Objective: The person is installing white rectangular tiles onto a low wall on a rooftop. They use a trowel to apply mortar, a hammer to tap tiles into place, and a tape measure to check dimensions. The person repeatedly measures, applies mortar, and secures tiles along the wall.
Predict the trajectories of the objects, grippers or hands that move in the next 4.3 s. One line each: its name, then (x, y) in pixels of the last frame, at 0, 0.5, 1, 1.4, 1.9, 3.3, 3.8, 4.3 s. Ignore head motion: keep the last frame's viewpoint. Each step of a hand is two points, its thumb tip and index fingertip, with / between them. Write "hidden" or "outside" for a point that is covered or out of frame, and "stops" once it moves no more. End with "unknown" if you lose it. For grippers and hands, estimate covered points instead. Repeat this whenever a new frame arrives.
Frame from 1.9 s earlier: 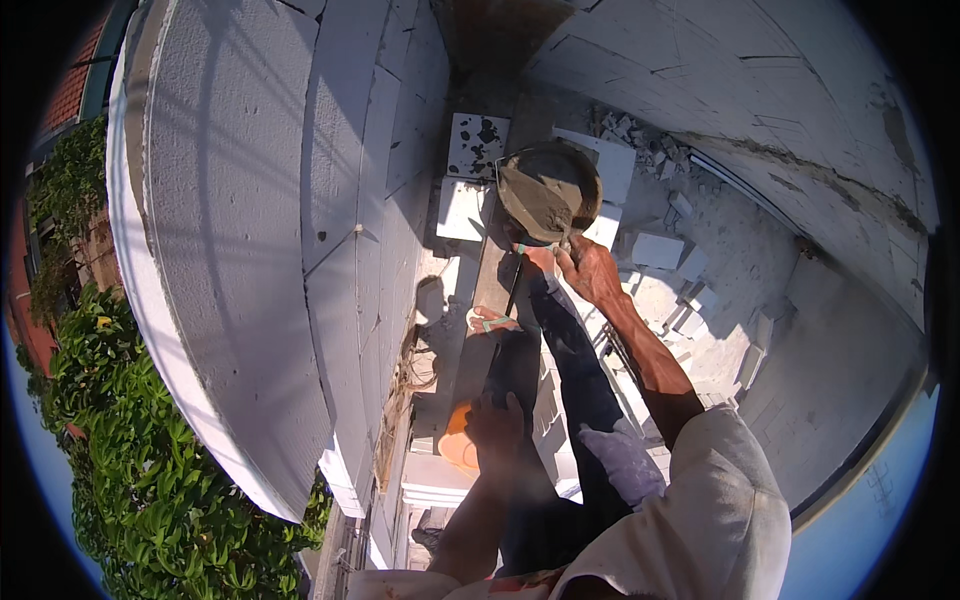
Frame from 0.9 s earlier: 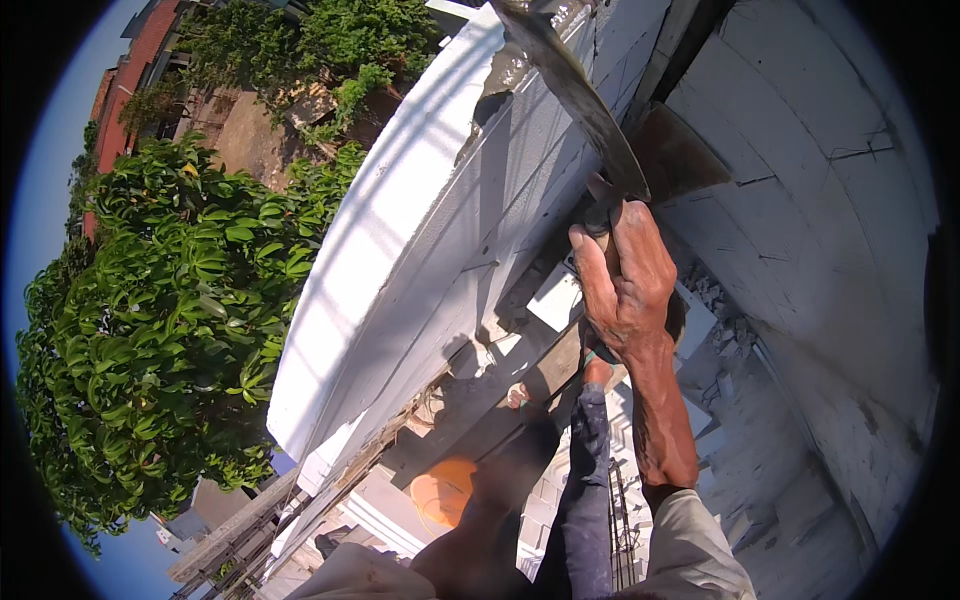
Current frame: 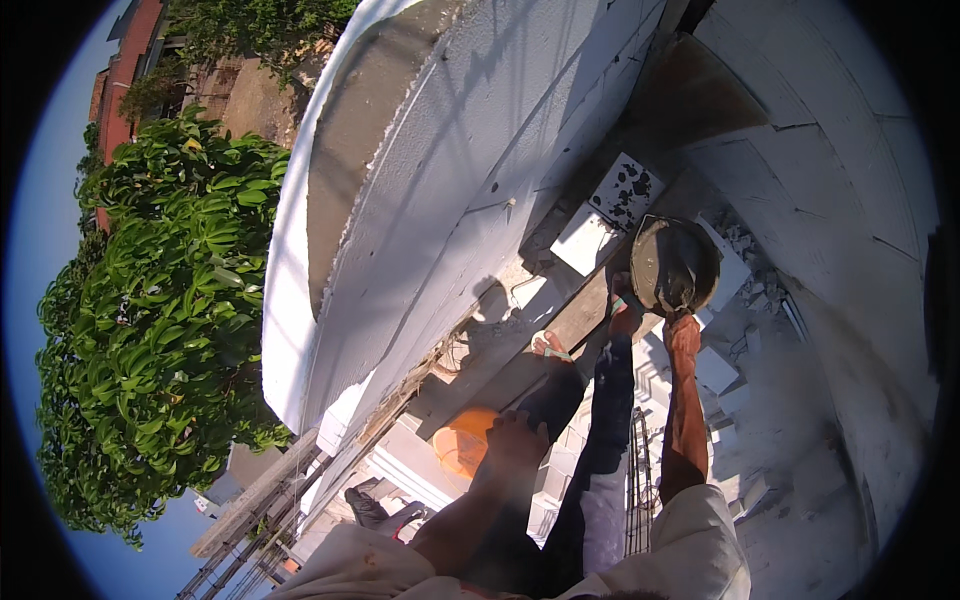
steel trowel with wooden handle: (677, 288) (681, 293) (471, 212) (456, 75) (689, 291) hidden (533, 21) (675, 280)
left hand: (542, 425)/(524, 413) (545, 426)/(526, 415) (558, 420)/(536, 410) (556, 416)/(534, 404) (547, 429)/(525, 416) (552, 396)/(534, 385) (545, 402)/(527, 389) (536, 404)/(517, 391)
right hand: (668, 312)/(675, 318) (681, 333)/(678, 342) (649, 256)/(575, 164) (596, 159)/(560, 69) (687, 339)/(698, 341) unknown

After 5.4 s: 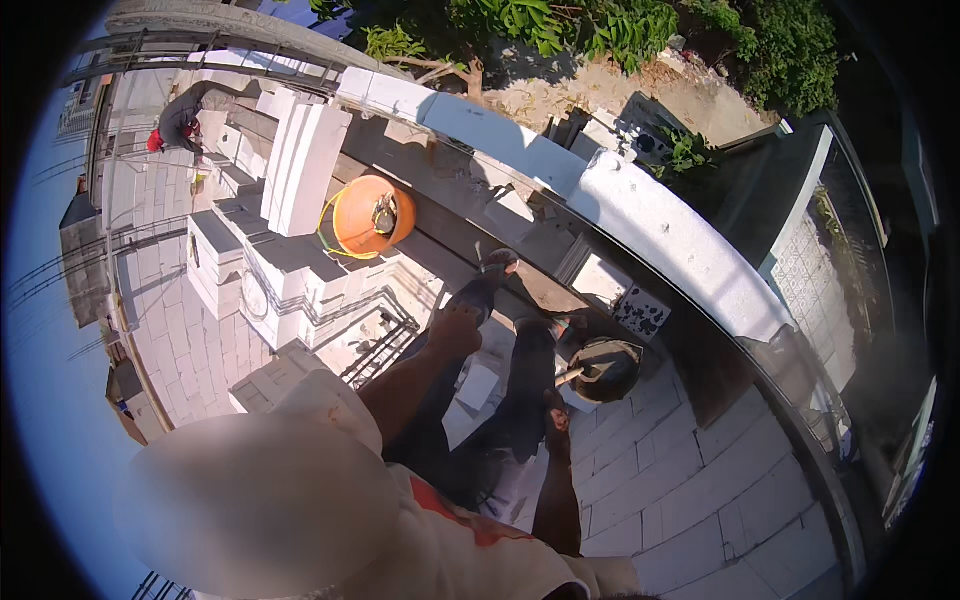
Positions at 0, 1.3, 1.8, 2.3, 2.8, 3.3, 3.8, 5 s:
white rectangular block: (319, 169) (308, 170) (322, 157) (334, 167) (250, 194) (177, 321) (321, 366) (842, 375)
left hand: (472, 332)/(472, 313) (315, 194)/(293, 184) (315, 200)/(306, 192) (334, 209)/(321, 204) (253, 252)/(237, 239) (196, 394)/(177, 360) (248, 420)/(232, 356) (838, 493)/(884, 445)
right hand: (545, 397)/(552, 392) (486, 366)/(516, 332) (465, 371)/(492, 343) (480, 378)/(511, 350) (502, 373)/(513, 347) (461, 325)/(476, 303) (400, 416)/(421, 376) (840, 468)/(826, 436)

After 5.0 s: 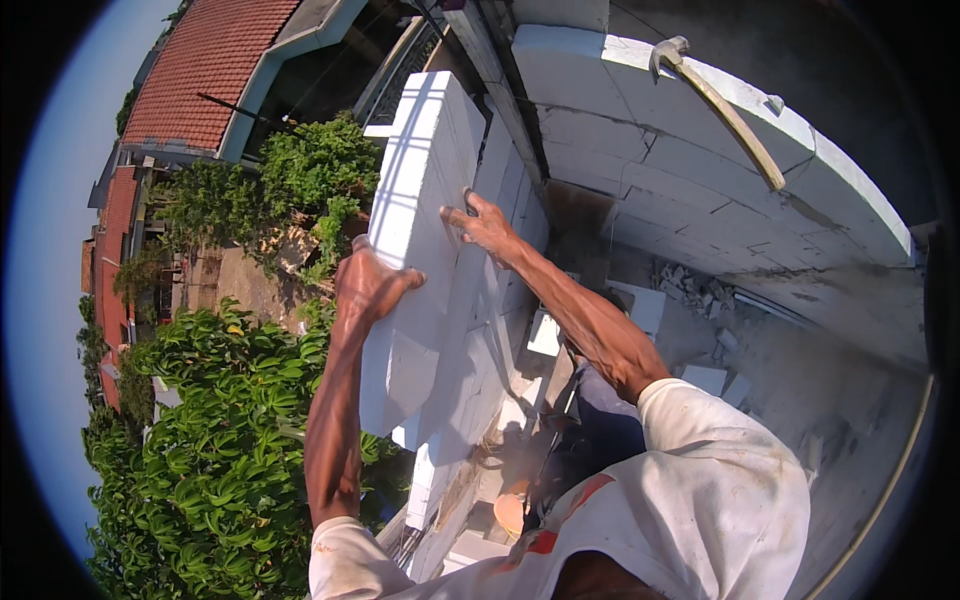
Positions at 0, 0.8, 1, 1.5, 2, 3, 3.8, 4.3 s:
white rectangular block: (420, 240) (431, 192) (427, 187) (418, 174) (409, 197) (388, 286) (385, 298) (376, 296)
claw hammer with wooden handle: (720, 108) (720, 108) (720, 108) (720, 108) (720, 108) (611, 267) (444, 420) (452, 382)
left hand: (416, 279)/(377, 257) (426, 227)/(387, 209) (425, 222)/(385, 204) (430, 210)/(396, 192) (423, 236)/(376, 205) (409, 335)/(376, 316) (409, 333)/(373, 312) (406, 335)/(379, 317)
right hand: (443, 212)/(467, 195) (454, 173)/(475, 167) (452, 172)/(475, 169) (456, 163)/(479, 166) (589, 118)/(598, 79) (628, 275)/(630, 285) (477, 411)/(478, 394) (482, 397)/(482, 380)

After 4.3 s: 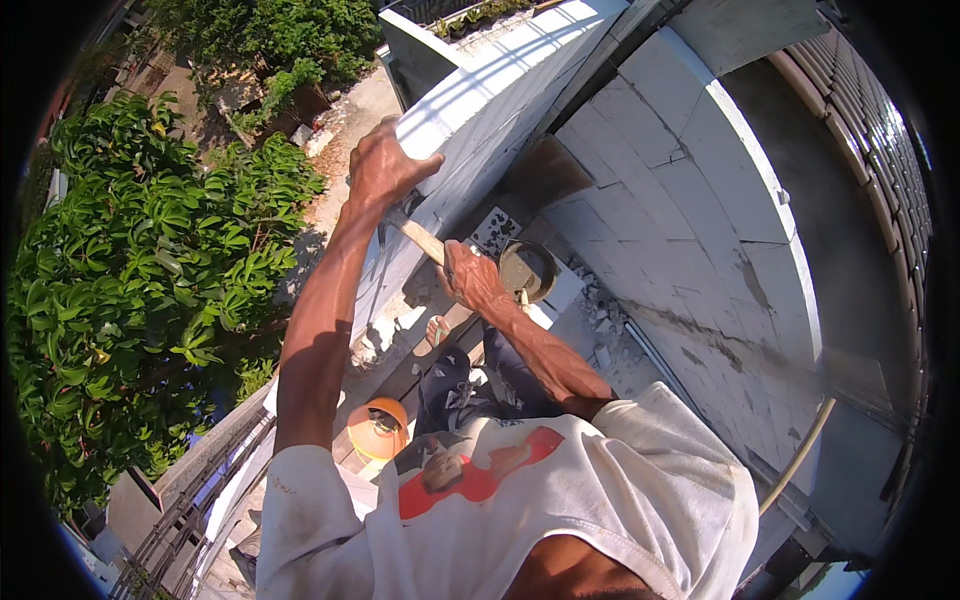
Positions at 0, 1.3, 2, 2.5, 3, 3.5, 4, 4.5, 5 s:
white rectangular block: (495, 93) (507, 106) (496, 120) (498, 101) stops
claw hammer with wooden handle: (426, 243) (583, 196) (564, 69) (640, 44) (657, 30) (673, 16) (665, 22) (656, 33) (659, 43)
left hand: (438, 161)/(408, 134) (439, 198)/(408, 162) (436, 199)/(413, 172) (481, 95)/(449, 66) (512, 77)/(506, 50) (515, 79)/(506, 47) (517, 77)/(509, 47) (519, 77)/(507, 42) (423, 208)/(397, 179)
right hand: (438, 275)/(447, 258) (583, 232)/(586, 225) (559, 112)/(568, 114) (633, 53)/(644, 76) (650, 25)/(665, 43) (656, 11)/(667, 29) (654, 20)/(666, 37) (643, 33)/(662, 50) (647, 43)/(659, 59)

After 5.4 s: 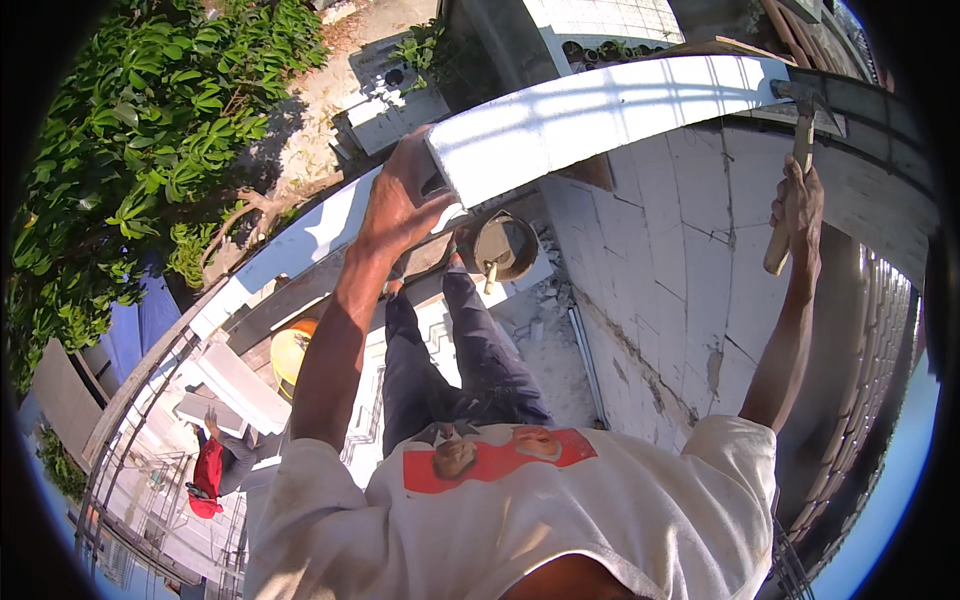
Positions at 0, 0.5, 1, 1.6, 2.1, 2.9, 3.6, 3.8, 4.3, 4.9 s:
claw hammer with wooden handle: (798, 157) (749, 173) (737, 194) (792, 277) (794, 260) (799, 285) hidden hidden hidden hidden
left hand: (469, 197)/(437, 138) (467, 193)/(437, 139) (463, 196)/(445, 150) (423, 205)/(391, 154) (387, 359)/(375, 329) (373, 387)/(346, 365) (349, 373)/(314, 355) (357, 373)/(320, 354) (344, 392)/(312, 368) (337, 377)/(314, 365)
right hand: (790, 155)/(786, 173) (743, 194)/(741, 211) (713, 211)/(715, 226) (781, 289)/(782, 296) (786, 280)/(795, 276) (509, 369)/(516, 359) (491, 268)/(496, 268) (491, 265)/(495, 264) (492, 284)/(502, 281) (515, 271)/(518, 272)

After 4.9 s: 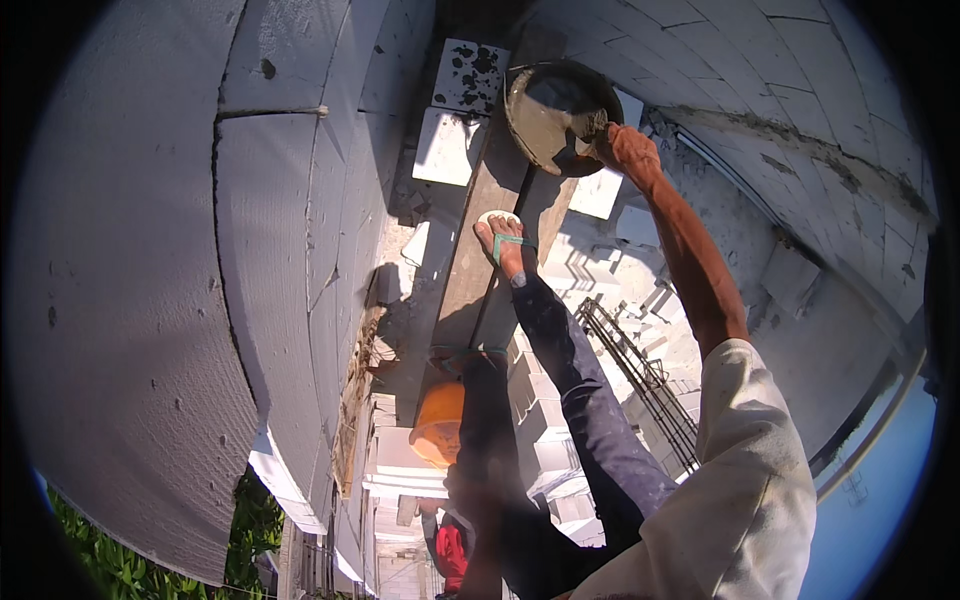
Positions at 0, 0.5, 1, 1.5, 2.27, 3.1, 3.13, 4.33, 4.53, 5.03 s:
steel trowel with wooden handle: (585, 129) (577, 139) (494, 272) (318, 558) (263, 479) (461, 328) (491, 292) (366, 416) (273, 471) (330, 481)
left hand: (496, 463)/(460, 468) (485, 460)/(449, 465) (477, 448)/(448, 451) (489, 452)/(474, 455) (495, 454)/(484, 460) (491, 450)/(473, 456) (491, 448)/(472, 454) (483, 450)/(462, 453) (486, 456)/(466, 456) (487, 462)/(471, 462)
right hand: (609, 140)/(613, 139) (590, 172)/(593, 163) (550, 286)/(578, 288) (384, 518)/(362, 510) (340, 450)/(287, 444) (521, 349)/(533, 334) (539, 319)/(553, 305) (467, 412)/(458, 403) (372, 453)/(353, 436) (408, 439)/(377, 438)

